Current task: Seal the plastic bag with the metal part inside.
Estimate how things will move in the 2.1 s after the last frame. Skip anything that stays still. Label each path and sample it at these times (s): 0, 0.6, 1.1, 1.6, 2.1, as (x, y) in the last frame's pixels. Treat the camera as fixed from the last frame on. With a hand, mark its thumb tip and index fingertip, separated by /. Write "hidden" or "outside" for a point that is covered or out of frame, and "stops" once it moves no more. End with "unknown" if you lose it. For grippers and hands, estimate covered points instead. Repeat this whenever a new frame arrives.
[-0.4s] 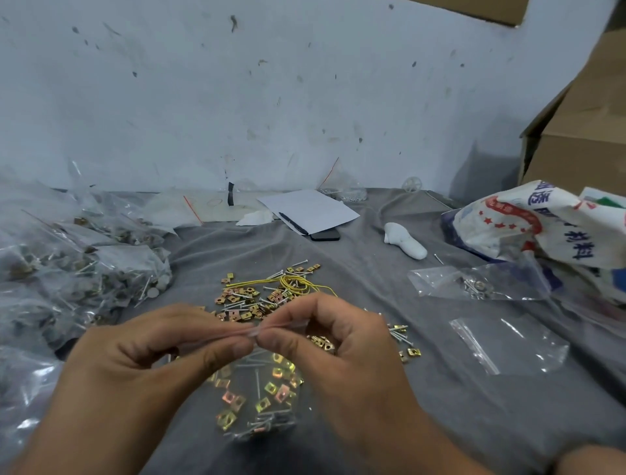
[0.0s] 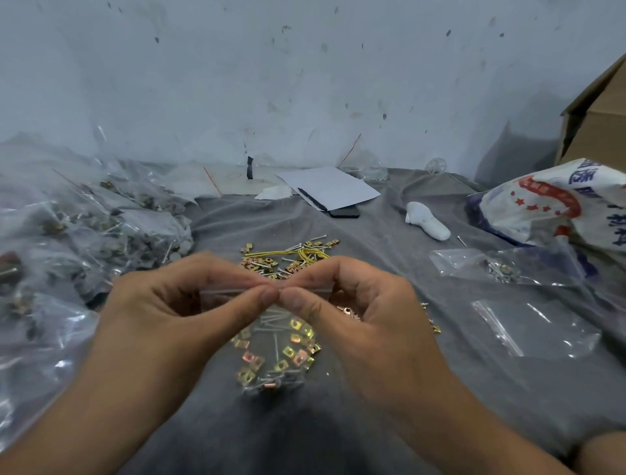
small clear zip bag of screws and brass clips: (273, 343) (296, 316) (265, 342) (276, 330) (291, 292)
left hand: (270, 301)/(267, 283) (211, 258)/(219, 250) (286, 297)/(277, 292) (248, 290)/(242, 275) (303, 385)/(313, 295)
right hand: (283, 299)/(288, 288) (348, 275)/(338, 263) (297, 293)/(296, 288) (318, 282)/(319, 278) (344, 259)/(337, 260)

